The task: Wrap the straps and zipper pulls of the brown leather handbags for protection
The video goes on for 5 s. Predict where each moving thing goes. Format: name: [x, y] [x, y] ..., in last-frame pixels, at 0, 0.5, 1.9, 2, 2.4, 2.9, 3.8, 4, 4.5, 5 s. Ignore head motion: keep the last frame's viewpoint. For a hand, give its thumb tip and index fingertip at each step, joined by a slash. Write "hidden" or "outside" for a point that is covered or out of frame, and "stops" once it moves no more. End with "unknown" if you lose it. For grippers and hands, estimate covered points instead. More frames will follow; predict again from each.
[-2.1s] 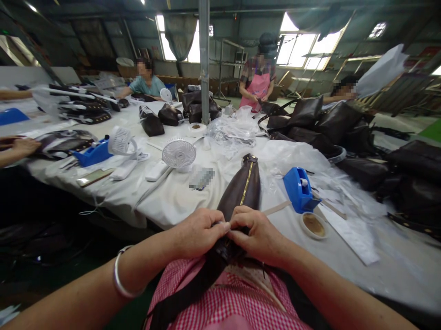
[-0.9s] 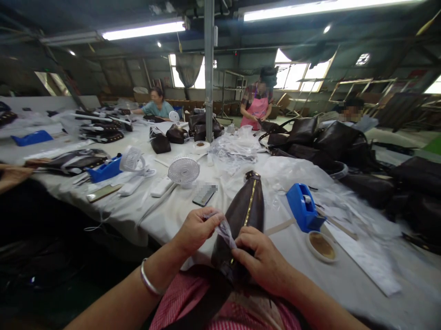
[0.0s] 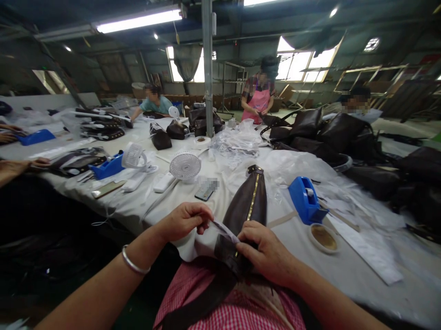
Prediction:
brown leather handbag: [243, 218] [242, 218] [241, 218] [240, 217] hidden hidden [239, 217] [239, 216] [241, 219] [252, 217]
small white wrapping strip: [225, 230] [225, 232] [228, 236] [227, 236] [225, 241] [227, 241] [221, 239] [220, 234] [219, 228] hidden
left hand: [211, 220]/[211, 223] [225, 215]/[227, 219] [208, 232]/[216, 238] [208, 232]/[217, 237] [224, 250]/[220, 235] [213, 248]/[228, 241] [212, 234]/[202, 240] [206, 227]/[195, 237] [215, 259]/[226, 248] [247, 239]/[247, 250]

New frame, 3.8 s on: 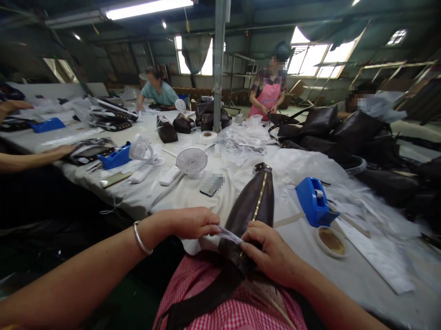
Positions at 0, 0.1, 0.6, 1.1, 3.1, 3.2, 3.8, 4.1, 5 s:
brown leather handbag: [249, 215] [250, 214] [252, 217] [264, 216] hidden hidden hidden [274, 212] [272, 230]
small white wrapping strip: [229, 236] [228, 231] [228, 224] hidden hidden hidden hidden hidden hidden
translucent white protective sleeve: hidden hidden hidden hidden [370, 234] [370, 234] [381, 238] [352, 218] [263, 226]
left hand: [221, 230]/[210, 236] [215, 223]/[203, 232] [224, 256]/[237, 246] [259, 239]/[258, 250] unknown
right hand: [244, 244]/[245, 253] [244, 243]/[245, 252] [243, 239]/[242, 248] [257, 242]/[245, 231] [376, 251]/[380, 249] [370, 251]/[376, 250] [387, 239]/[387, 242] [355, 216]/[347, 224] [330, 245]/[332, 244]

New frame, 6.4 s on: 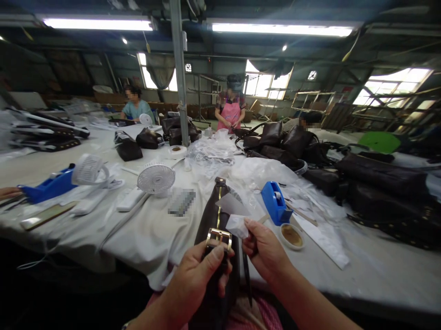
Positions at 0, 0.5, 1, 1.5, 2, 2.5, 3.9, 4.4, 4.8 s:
brown leather handbag: [218, 247] [217, 247] [214, 248] [215, 248] [211, 253] [213, 247] [213, 259] stops
translucent white protective sleeve: [234, 214] [227, 217] [225, 222] [224, 224] [227, 213] hidden [221, 220] [221, 218] [217, 225]
left hand: [222, 245]/[228, 254] [231, 248]/[236, 258] [230, 246]/[236, 259] [228, 245]/[234, 260] [227, 243]/[228, 249] [230, 261]/[230, 273] [221, 254]/[225, 247] [220, 256]/[224, 248] [219, 249]/[219, 264]
right hand: [244, 220]/[248, 232] [240, 221]/[242, 235] [238, 222]/[241, 235] [233, 226]/[238, 239] [236, 226]/[231, 243] unknown

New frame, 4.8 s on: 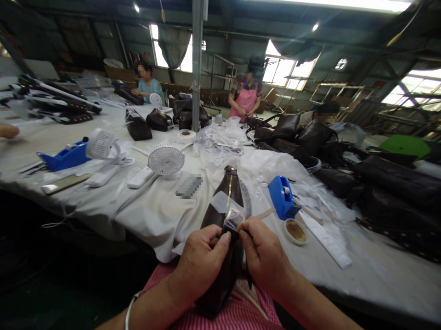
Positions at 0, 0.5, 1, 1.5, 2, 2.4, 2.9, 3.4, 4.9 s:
brown leather handbag: [223, 242] [220, 239] [219, 238] [220, 241] [219, 243] [222, 241] [223, 238] [229, 236] [230, 222]
translucent white protective sleeve: [229, 211] [237, 200] [232, 201] [230, 207] [235, 217] [239, 221] [245, 224] [236, 225] [226, 222]
left hand: [230, 234]/[229, 248] [225, 238]/[223, 250] [224, 238]/[221, 249] [225, 231]/[223, 241] [223, 241]/[219, 229] [221, 237]/[223, 241] [226, 233]/[229, 234] [218, 257]/[221, 261] [232, 209]/[232, 212]
right hand: [243, 233]/[239, 240] [237, 238]/[230, 244] [232, 240]/[226, 244] [240, 240]/[233, 244] [233, 251]/[226, 258] [240, 248]/[235, 255] [222, 268]/[221, 294] [233, 262]/[239, 283] [241, 280]/[235, 278]

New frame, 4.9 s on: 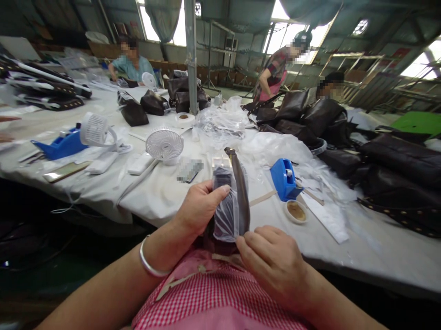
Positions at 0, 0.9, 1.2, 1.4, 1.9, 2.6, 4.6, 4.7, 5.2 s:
brown leather handbag: [231, 204] [233, 211] [234, 212] [235, 208] [244, 206] [249, 189] [228, 225] [231, 228] [236, 224]
translucent white protective sleeve: [226, 204] [215, 230] [231, 232] [229, 221] [228, 226] [239, 202] [206, 233] [207, 236] [217, 238]
left hand: [232, 191]/[232, 194] [218, 205]/[208, 218] [219, 203]/[214, 213] [227, 190]/[220, 201] [275, 183]/[256, 178] [316, 205]/[306, 175] unknown
right hand: [242, 257]/[236, 256] [258, 221]/[253, 214] [253, 225]/[251, 214] [268, 212]/[259, 202] [274, 222]/[259, 213] [304, 165]/[286, 166] [261, 150]/[258, 155] [260, 150]/[257, 154] [261, 169]/[258, 172]

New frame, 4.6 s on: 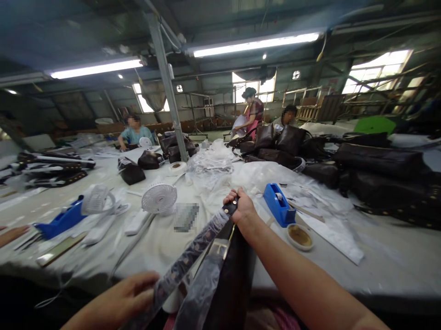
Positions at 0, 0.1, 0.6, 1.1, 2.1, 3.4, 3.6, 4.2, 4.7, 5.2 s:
translucent white protective sleeve: [203, 286] [204, 289] [211, 288] [204, 294] [208, 298] stops
right hand: [239, 187]/[236, 192] [238, 187]/[235, 192] [240, 205]/[238, 209] [233, 226]/[227, 229] [236, 230]/[236, 234] [244, 211]/[243, 215] [236, 225]/[236, 232] [232, 219]/[237, 228] stops

